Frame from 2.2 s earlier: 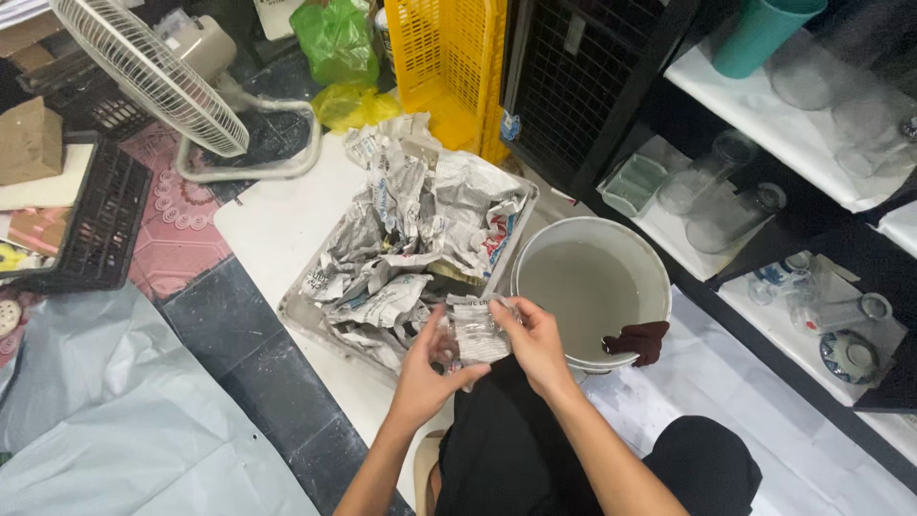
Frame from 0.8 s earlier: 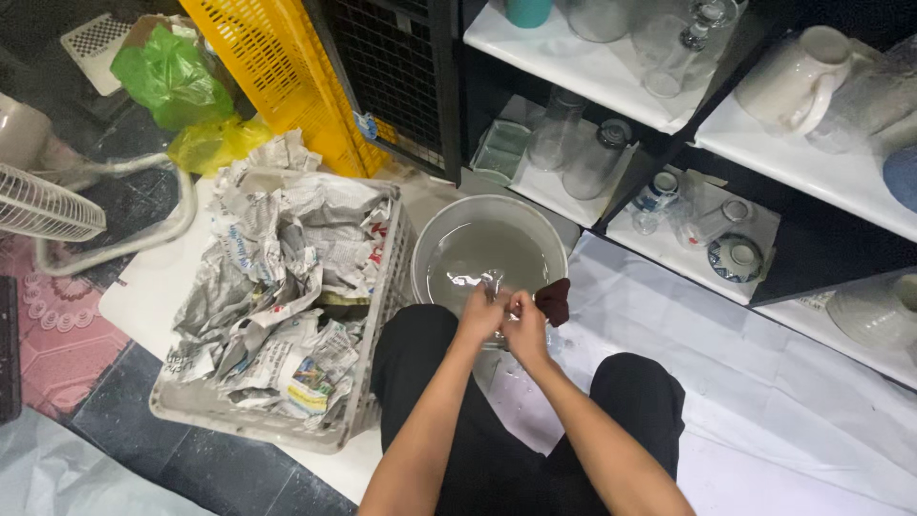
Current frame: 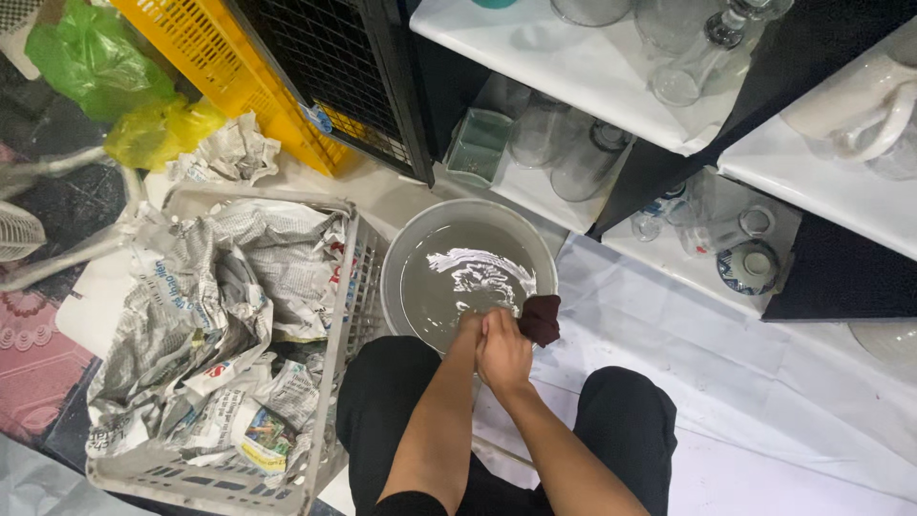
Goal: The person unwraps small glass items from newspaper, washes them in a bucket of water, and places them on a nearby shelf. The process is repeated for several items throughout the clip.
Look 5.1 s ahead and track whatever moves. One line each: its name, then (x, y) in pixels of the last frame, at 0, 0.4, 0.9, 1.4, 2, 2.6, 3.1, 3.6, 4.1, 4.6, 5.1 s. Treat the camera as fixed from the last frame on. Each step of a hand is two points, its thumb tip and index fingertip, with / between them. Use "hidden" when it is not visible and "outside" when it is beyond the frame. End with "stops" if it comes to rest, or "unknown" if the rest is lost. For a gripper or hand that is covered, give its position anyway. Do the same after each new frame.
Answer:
small clear glass: hidden hidden hidden hidden hidden (489, 323) (486, 320) (483, 316) (479, 313) (487, 307) (487, 289)
left hand: (498, 315)/(495, 313) (487, 325)/(484, 326) (480, 326)/(477, 327) (483, 310)/(477, 313) (483, 310)/(478, 317) (486, 303)/(501, 302) (476, 300)/(493, 302) (487, 306)/(488, 312) (477, 311)/(473, 305) (488, 343)/(481, 332) (494, 351)/(490, 359)
right hand: (487, 334)/(489, 327) (488, 334)/(487, 332) (488, 336)/(487, 332) (491, 334)/(490, 327) (491, 332)/(488, 325) (488, 322)/(500, 304) (487, 321)/(492, 301) (487, 322)/(485, 313) (488, 320)/(497, 296) (482, 308)/(493, 305) (487, 317)/(487, 310)

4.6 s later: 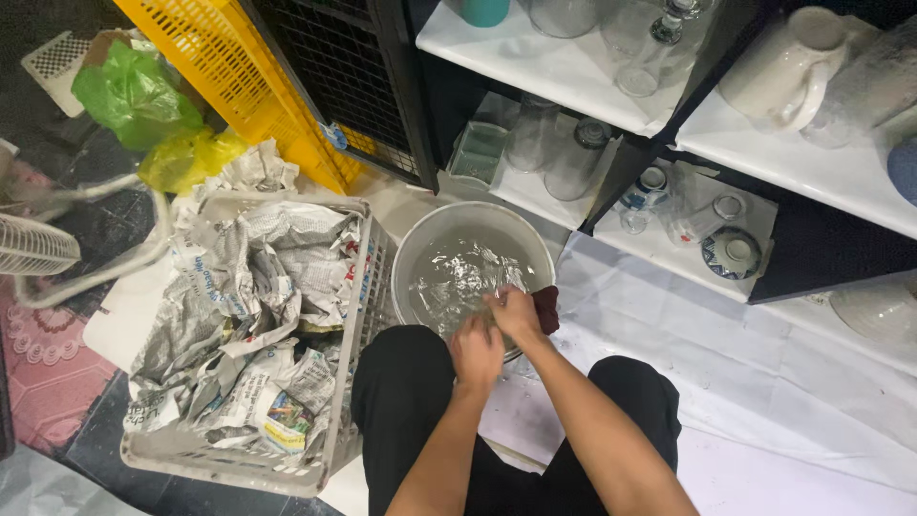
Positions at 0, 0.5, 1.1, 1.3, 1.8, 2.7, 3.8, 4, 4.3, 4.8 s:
small clear glass: (491, 298) (490, 279) (489, 253) (486, 251) (499, 270) (523, 285) (617, 211) (619, 207) (615, 202) (616, 216)
left hand: (492, 327)/(486, 319) (499, 337)/(495, 346) (498, 328)/(495, 335) (497, 329)/(494, 332) (497, 329)/(495, 334) (498, 328)/(481, 288) (498, 327)/(496, 310) (498, 328)/(499, 307) (499, 325)/(498, 309) (503, 294)/(497, 277)
right hand: (486, 299)/(497, 297) (493, 311)/(494, 306) (507, 271)/(504, 259) (500, 273)/(493, 253) (494, 277)/(500, 266) (511, 287)/(517, 276) (611, 214)/(627, 203) (609, 218)/(627, 208) (606, 222)/(623, 214) (575, 234)/(578, 223)

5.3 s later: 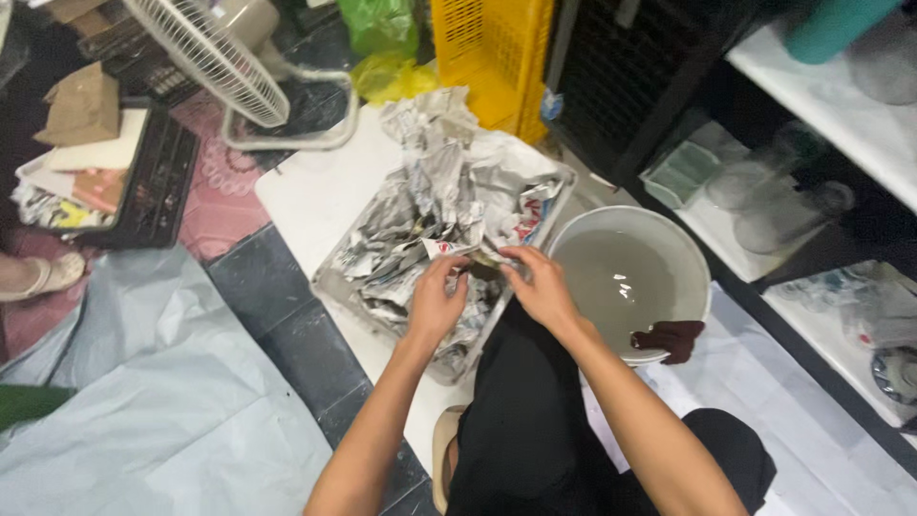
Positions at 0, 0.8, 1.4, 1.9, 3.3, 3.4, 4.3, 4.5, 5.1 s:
crumpled newspaper sheet with blue print: hidden hidden hidden (440, 279) (451, 256) (449, 256) (435, 273) (438, 281) (455, 299)
left hand: (465, 277)/(466, 259) (437, 276)/(438, 272) (438, 278)/(434, 275) (428, 284)/(423, 270) (449, 286)/(446, 276) (445, 287)/(442, 266) (432, 283)/(428, 257) (438, 284)/(435, 258) (451, 292)/(463, 277)
right hand: (506, 267)/(505, 249) (454, 285)/(448, 287) (458, 280)/(440, 266) (457, 253)/(443, 238) (430, 268)/(446, 233) (427, 268)/(445, 232) (439, 281)/(445, 256) (443, 278)/(451, 258) (470, 280)/(464, 277)

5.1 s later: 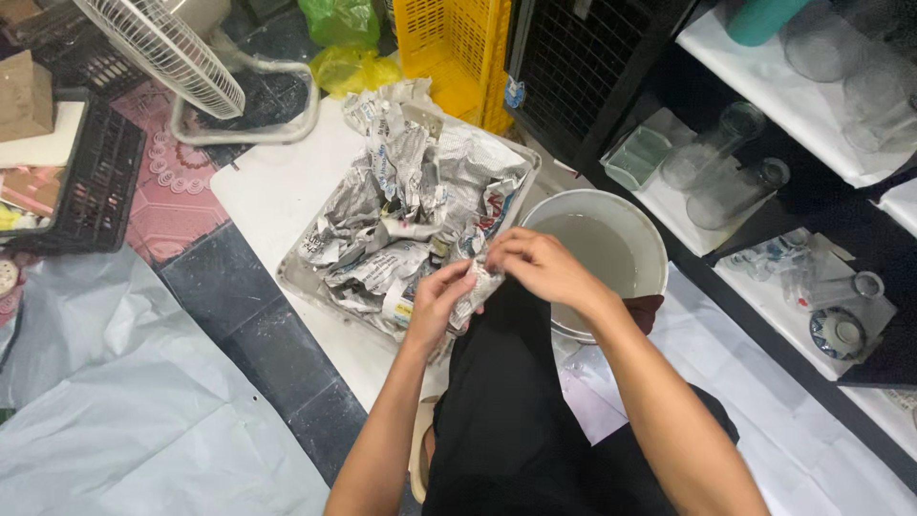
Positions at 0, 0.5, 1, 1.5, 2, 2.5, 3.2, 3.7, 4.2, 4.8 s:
small clear glass: hidden hidden hidden hidden hidden hidden hidden hidden (429, 322) (411, 314)
crumpled newspaper sheet with blue print: (474, 287) (468, 289) (480, 276) (479, 269) (499, 273) (521, 288) (532, 288) (531, 288) (455, 259) (453, 225)
left hand: (470, 280)/(480, 266) (471, 296)/(478, 272) (462, 293)/(469, 270) (474, 294)/(465, 262) (480, 291)/(474, 269) (473, 282)/(495, 275) (485, 286)/(493, 281) (490, 293)/(492, 279) (438, 297)/(420, 279) (416, 300)/(404, 286)
right hand: (493, 267)/(486, 264) (488, 288)/(491, 285) (523, 244)/(515, 247) (495, 272)/(516, 209) (507, 282)/(524, 245) (547, 290)/(546, 274) (562, 291)/(560, 274) (571, 287)/(569, 271) (512, 248)/(505, 226) (426, 294)/(438, 286)

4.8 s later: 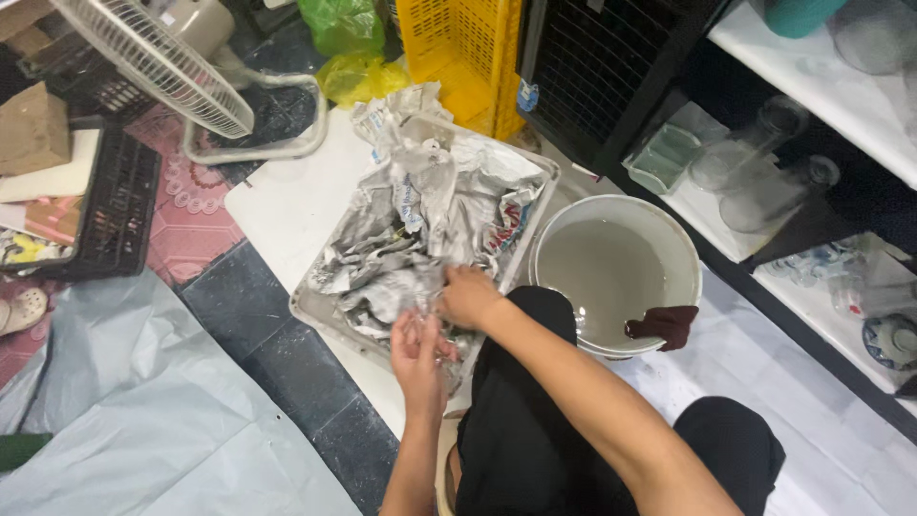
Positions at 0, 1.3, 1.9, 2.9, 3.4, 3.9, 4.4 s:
small clear glass: (426, 338) (594, 291) hidden (593, 301) (596, 303) (581, 312) hidden
left hand: (430, 324)/(418, 308) (587, 289)/(575, 284) (583, 312)/(568, 305) (586, 297)/(572, 307) (589, 298)/(578, 311) (594, 302)/(586, 309) (598, 302)/(588, 310)
right hand: (441, 311)/(453, 302) (606, 316)/(610, 315) (606, 329)/(606, 321) (611, 307)/(614, 293) (600, 321)/(608, 312) (583, 318)/(589, 314) (579, 320)/(585, 310)

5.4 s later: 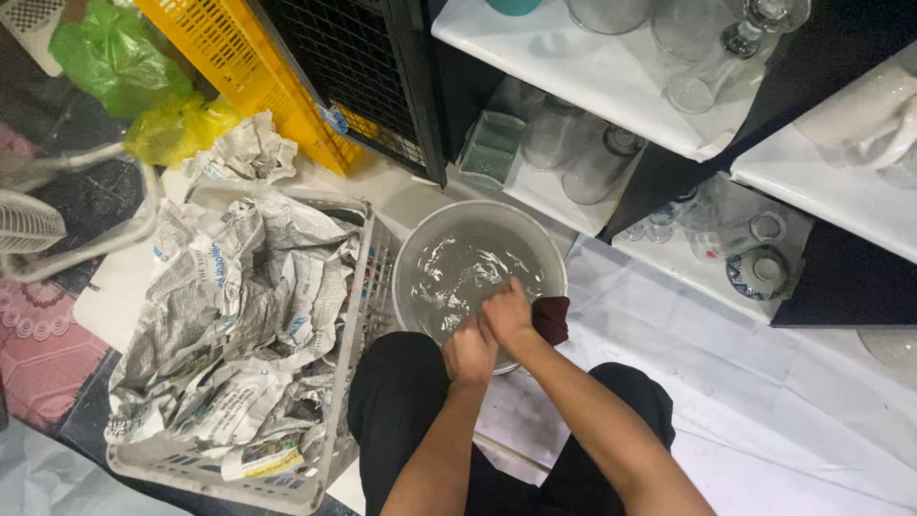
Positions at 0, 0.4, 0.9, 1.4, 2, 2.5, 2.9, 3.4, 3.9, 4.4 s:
small clear glass: hidden (502, 283) (519, 295) (527, 283) (533, 307) (611, 277) (697, 254) (683, 244) (682, 236) (682, 236)
left hand: (482, 321)/(480, 326) (489, 322)/(485, 314) (505, 330)/(502, 321) (517, 331)/(510, 331) (522, 325)/(518, 305) (525, 347)/(516, 324) (528, 350)/(519, 330) (525, 350)/(517, 332) (524, 344)/(516, 326) (466, 316)/(462, 295)
right hand: (490, 316)/(496, 312) (505, 305)/(509, 291) (531, 308)/(528, 306) (523, 297)/(527, 292) (526, 314)/(539, 295) (598, 285)/(614, 270) (691, 261)/(715, 251) (675, 241)/(698, 238) (656, 267)/(669, 263) (520, 271)/(522, 263)

